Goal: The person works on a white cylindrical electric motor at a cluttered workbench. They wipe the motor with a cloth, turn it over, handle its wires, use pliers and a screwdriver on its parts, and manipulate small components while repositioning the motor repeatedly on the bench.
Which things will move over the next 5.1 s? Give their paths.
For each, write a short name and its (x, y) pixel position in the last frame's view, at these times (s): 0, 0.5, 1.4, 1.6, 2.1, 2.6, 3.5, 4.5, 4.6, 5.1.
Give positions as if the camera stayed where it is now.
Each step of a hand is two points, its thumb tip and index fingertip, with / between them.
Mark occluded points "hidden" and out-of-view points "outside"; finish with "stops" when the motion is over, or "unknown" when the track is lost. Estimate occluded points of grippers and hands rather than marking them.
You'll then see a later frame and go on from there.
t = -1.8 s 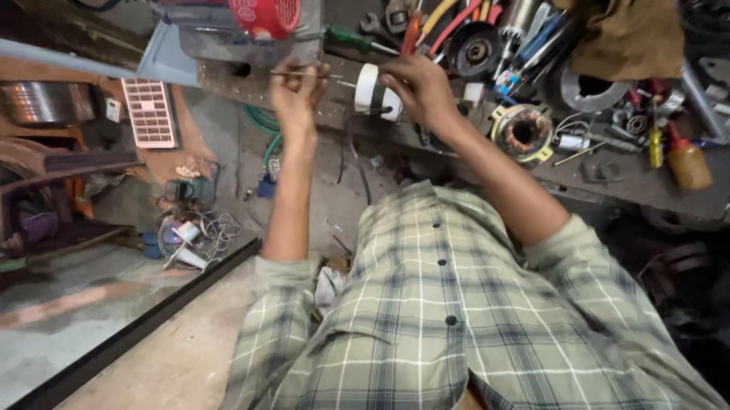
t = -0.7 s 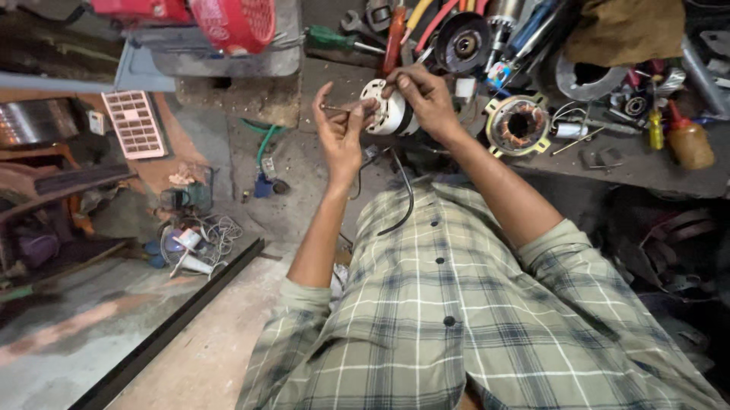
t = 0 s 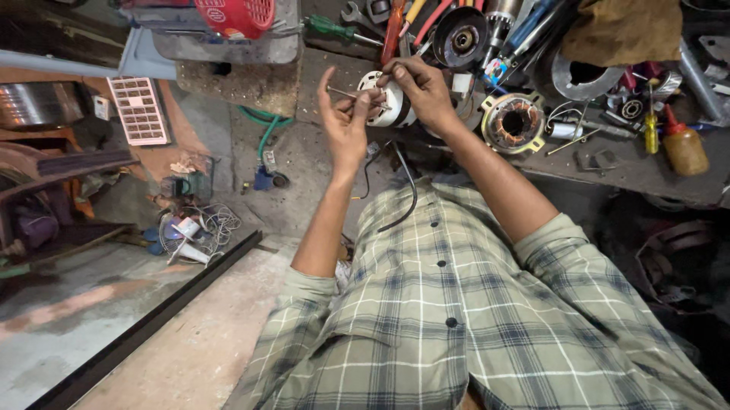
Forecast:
white cylindrical electric motor: (384, 100) (388, 101) (387, 99) (386, 98) (361, 91) (364, 88) (362, 86) (362, 91) (360, 95) (367, 93)
left hand: (363, 94)/(330, 67) (367, 97)/(333, 71) (381, 107)/(376, 96) (406, 121)/(362, 87) (373, 107)/(320, 67) (337, 71)/(331, 58) (376, 106)/(323, 76) (377, 114)/(335, 76) (377, 119)/(327, 81) (378, 126)/(346, 85)
right hand: (395, 70)/(385, 72) (399, 69)/(388, 70) (386, 66)/(380, 63) (389, 57)/(379, 59) (357, 48)/(351, 53) (359, 44)/(351, 50) (361, 44)/(352, 49) (406, 85)/(403, 81) (460, 118)/(461, 107) (625, 178)/(638, 186)

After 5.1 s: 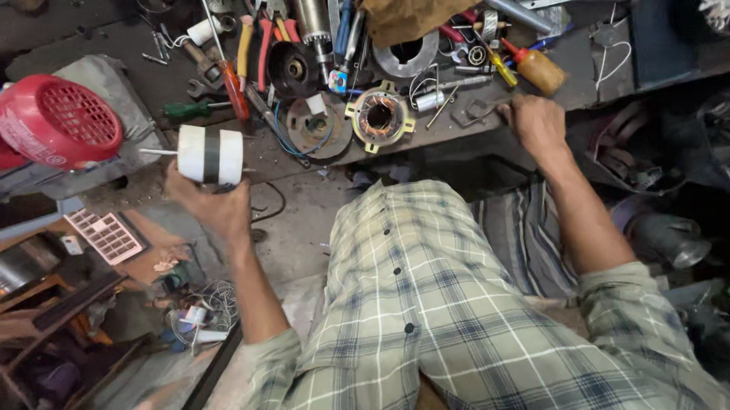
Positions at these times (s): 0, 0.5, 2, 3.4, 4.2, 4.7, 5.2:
white cylindrical electric motor: (210, 155) (356, 136) (314, 157) (296, 116) (295, 118) (294, 119) (291, 128)
hammer with steel pipe handle: hidden hidden hidden (425, 124) (423, 123) (425, 111) (443, 13)
left hand: (241, 176)/(181, 160) (350, 159)/(362, 154) (286, 171)/(303, 144) (283, 127)/(268, 109) (283, 121)/(262, 97) (280, 127)/(275, 108) (266, 138)/(288, 119)
right hand: (499, 110)/(516, 111) (441, 168)/(404, 98) outside (433, 149)/(415, 119) (428, 138)/(401, 110) (427, 136)/(404, 100) (434, 33)/(421, 7)

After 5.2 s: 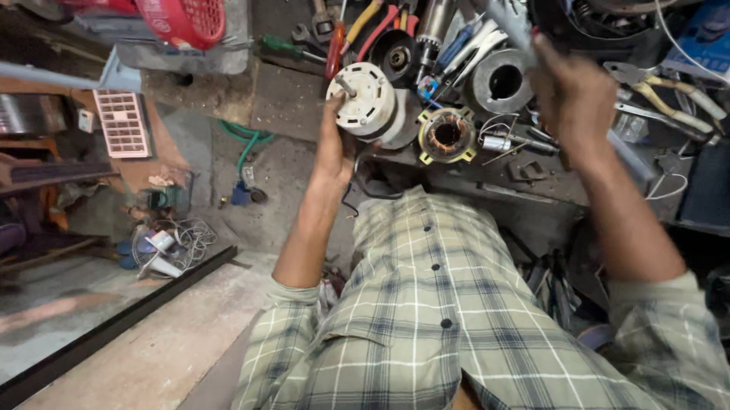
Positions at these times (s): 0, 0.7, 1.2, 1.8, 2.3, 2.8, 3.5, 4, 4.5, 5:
white cylindrical electric motor: (363, 100) (396, 118) (400, 117) (404, 125) (407, 129) (422, 147) (483, 98) (500, 106) (500, 99) (505, 101)
hammer with steel pipe handle: (547, 68) (564, 73) stops
left hand: (338, 97)/(363, 92) (389, 133)/(385, 97) (391, 132)/(388, 96) (392, 144)/(388, 109) (354, 113)/(401, 121) (404, 176)/(426, 109) (469, 126)/(482, 56) (484, 154)/(511, 67) (511, 126)/(501, 72) (523, 116)/(504, 70)
right hand: (536, 79)/(538, 51) (386, 109)/(376, 99) (390, 106)/(405, 95) (404, 111)/(395, 107) (417, 182)/(433, 84) (426, 137)/(417, 114) (538, 188)/(543, 181) (538, 193)/(545, 186) (524, 141)/(526, 137) (516, 135)/(524, 132)

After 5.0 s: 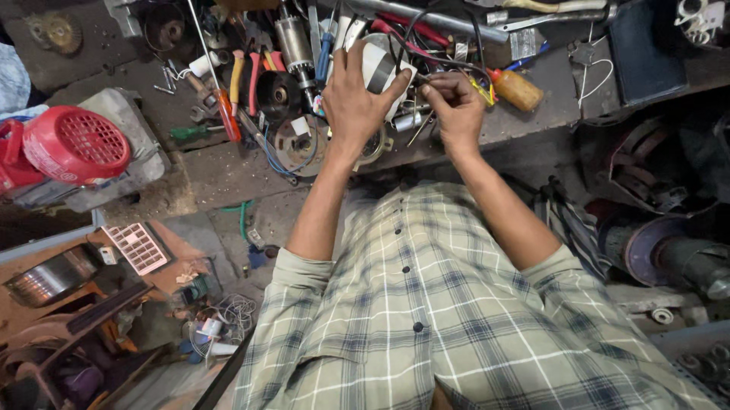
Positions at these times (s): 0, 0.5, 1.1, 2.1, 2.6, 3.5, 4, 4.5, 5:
white cylindrical electric motor: (382, 68) (379, 69) (403, 53) (441, 29) (458, 11) (467, 6) (465, 8) (457, 21) (459, 22)
amber oil bottle with red nozzle: (517, 90) (517, 90) hidden (579, 35) outside outside outside (659, 19) (659, 19)
small yellow screwdriver: (482, 92) (482, 92) (482, 92) (482, 92) (482, 92) (482, 92) (482, 92) (549, 69) outside
left hand: (408, 74)/(364, 40) (407, 71)/(359, 39) (428, 50)/(381, 18) (475, 44)/outside (488, 30)/outside (499, 26)/outside (496, 27)/outside (487, 35)/outside (486, 34)/outside
right hand: (427, 90)/(433, 84) (429, 84)/(432, 71) (443, 49)/(445, 41) (560, 61)/(577, 19) outside outside (600, 19)/outside (544, 100)/(546, 81) (612, 22)/outside

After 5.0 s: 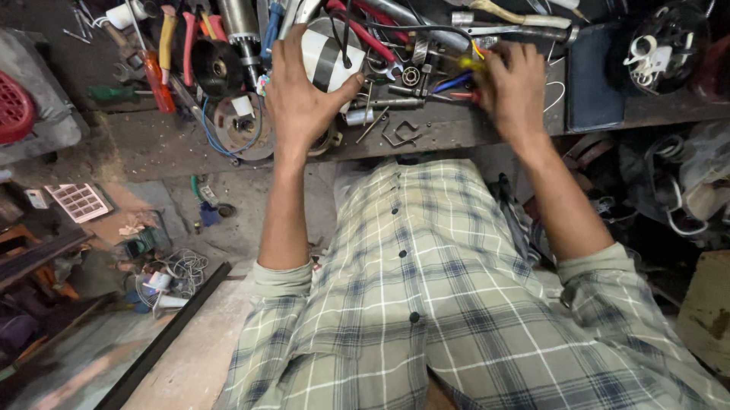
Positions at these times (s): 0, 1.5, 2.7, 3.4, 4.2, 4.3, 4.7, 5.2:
small yellow screwdriver: (470, 64) (481, 77) stops
right hand: (484, 76)/(490, 57) (391, 56)/(388, 47) (384, 54)/(385, 49) (383, 60)/(382, 47) (381, 64)/(381, 54) (380, 58)/(383, 53) (383, 44)/(385, 56) (384, 43)/(387, 68)

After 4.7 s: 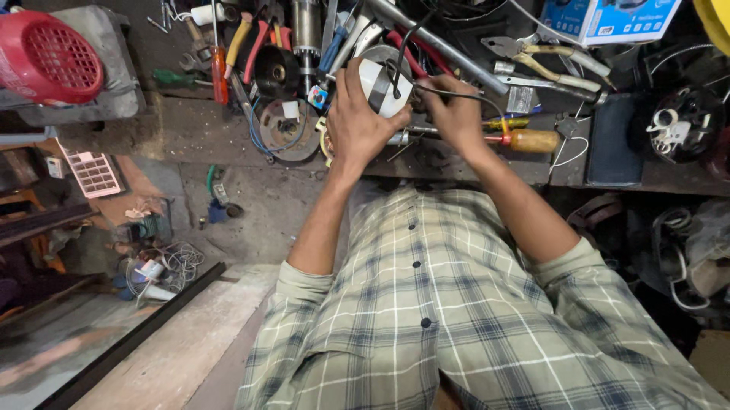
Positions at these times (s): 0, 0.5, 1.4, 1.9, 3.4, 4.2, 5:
white cylindrical electric motor: (383, 89) (383, 93) (383, 96) (387, 94) (382, 98) (379, 98) (375, 102)
left hand: (406, 111)/(357, 57) (406, 110)/(354, 59) (406, 116)/(353, 63) (411, 117)/(360, 60) (404, 117)/(357, 65) (402, 120)/(351, 66) (402, 115)/(349, 73)
right hand: (423, 82)/(422, 93) (423, 81)/(421, 104) (423, 101)/(426, 95) (428, 98)/(435, 93) (420, 93)/(418, 104) (414, 107)/(421, 95) (413, 90)/(411, 108)

